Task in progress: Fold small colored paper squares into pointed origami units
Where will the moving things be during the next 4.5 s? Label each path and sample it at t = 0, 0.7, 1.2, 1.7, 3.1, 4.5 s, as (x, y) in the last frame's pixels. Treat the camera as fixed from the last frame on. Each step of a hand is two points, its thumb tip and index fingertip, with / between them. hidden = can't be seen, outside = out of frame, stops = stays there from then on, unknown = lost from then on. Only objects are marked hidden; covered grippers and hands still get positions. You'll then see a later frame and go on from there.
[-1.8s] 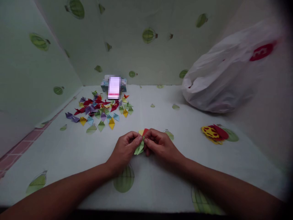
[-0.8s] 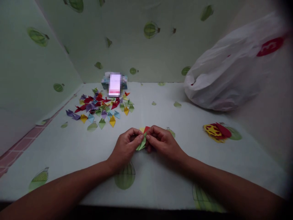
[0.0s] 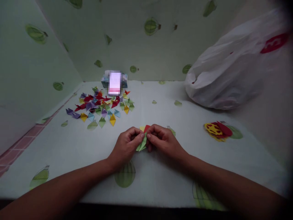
light green folded origami paper: (142, 143) (143, 144) (143, 143) (143, 144) (144, 138) (146, 133)
left hand: (145, 134)/(144, 139) (145, 135)/(143, 140) (145, 134)/(143, 138) (144, 135)/(143, 139) (145, 135)/(142, 131) (147, 136)/(145, 129)

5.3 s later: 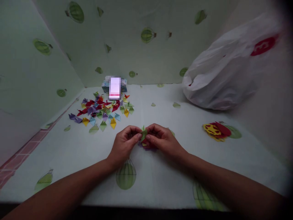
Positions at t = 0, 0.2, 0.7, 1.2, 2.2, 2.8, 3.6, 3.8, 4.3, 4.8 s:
light green folded origami paper: (144, 134) (144, 133) (143, 132) (144, 134) (143, 130) (147, 136) (145, 140) (145, 140) (145, 138) (145, 135)
left hand: (143, 135)/(141, 133) (144, 137)/(140, 130) (143, 135)/(141, 132) (143, 135)/(141, 132) (145, 135)/(145, 136) (144, 134)/(141, 137) (140, 139)/(141, 140) (139, 139)/(141, 140) (141, 138)/(142, 138) (141, 137)/(140, 132)
right hand: (145, 136)/(147, 135) (145, 136)/(148, 135) (146, 136)/(145, 135) (146, 137)/(146, 138) (149, 134)/(149, 134) (150, 134)/(153, 138) (150, 141)/(147, 144) (150, 141)/(148, 140) (149, 140)/(145, 133) (149, 136)/(150, 143)

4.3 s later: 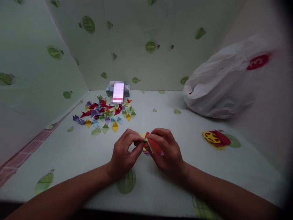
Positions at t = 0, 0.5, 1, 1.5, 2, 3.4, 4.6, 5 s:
light green folded origami paper: (147, 142) (147, 139) (147, 140) (148, 140) (149, 136) (147, 145) (145, 140) (145, 141)
left hand: (143, 142)/(145, 142) (143, 142)/(142, 136) (143, 142)/(143, 141) (143, 143)/(146, 144) (140, 138)/(145, 133) (147, 140)/(147, 142) (143, 139)/(142, 138) (147, 142)/(143, 136)
right hand: (150, 145)/(147, 137) (150, 140)/(152, 147) (150, 142)/(148, 146) (152, 144)/(151, 149) (153, 137)/(155, 145) (147, 139)/(151, 147) (151, 143)/(148, 145) (146, 141)/(149, 143)

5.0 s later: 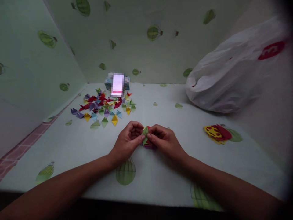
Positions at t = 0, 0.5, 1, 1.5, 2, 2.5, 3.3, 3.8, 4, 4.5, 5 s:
light green folded origami paper: (145, 135) (146, 141) (145, 135) (144, 138) (144, 138) (147, 137) (145, 129) (144, 133) (143, 133) (146, 133) (147, 131)
left hand: (147, 136)/(143, 130) (150, 141)/(146, 129) (148, 135)/(143, 141) (146, 132)/(147, 142) (147, 133)/(145, 142) (149, 137)/(145, 144) (139, 124)/(138, 129) (144, 130)/(144, 133) (143, 129)/(140, 135) (146, 133)/(142, 138) (147, 133)/(142, 141)
right hand: (146, 135)/(149, 137) (145, 134)/(149, 136) (148, 131)/(150, 135) (146, 132)/(150, 136) (145, 133)/(150, 139) (148, 130)/(152, 138) (150, 128)/(154, 135) (146, 133)/(151, 140) (146, 134)/(151, 141) (149, 128)/(152, 135) (146, 132)/(151, 139)

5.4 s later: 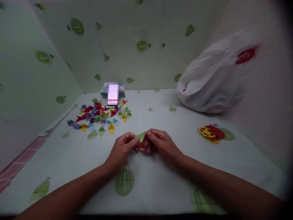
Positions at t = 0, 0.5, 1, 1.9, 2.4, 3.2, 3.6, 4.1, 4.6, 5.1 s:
light green folded origami paper: (141, 137) (142, 137) (141, 141) (142, 144) (142, 145) (140, 148) stops
right hand: (145, 133)/(146, 142) (143, 137)/(146, 142) (143, 139)/(148, 143) (144, 140)/(147, 144) (143, 140)/(147, 144) (143, 143)/(146, 146) stops

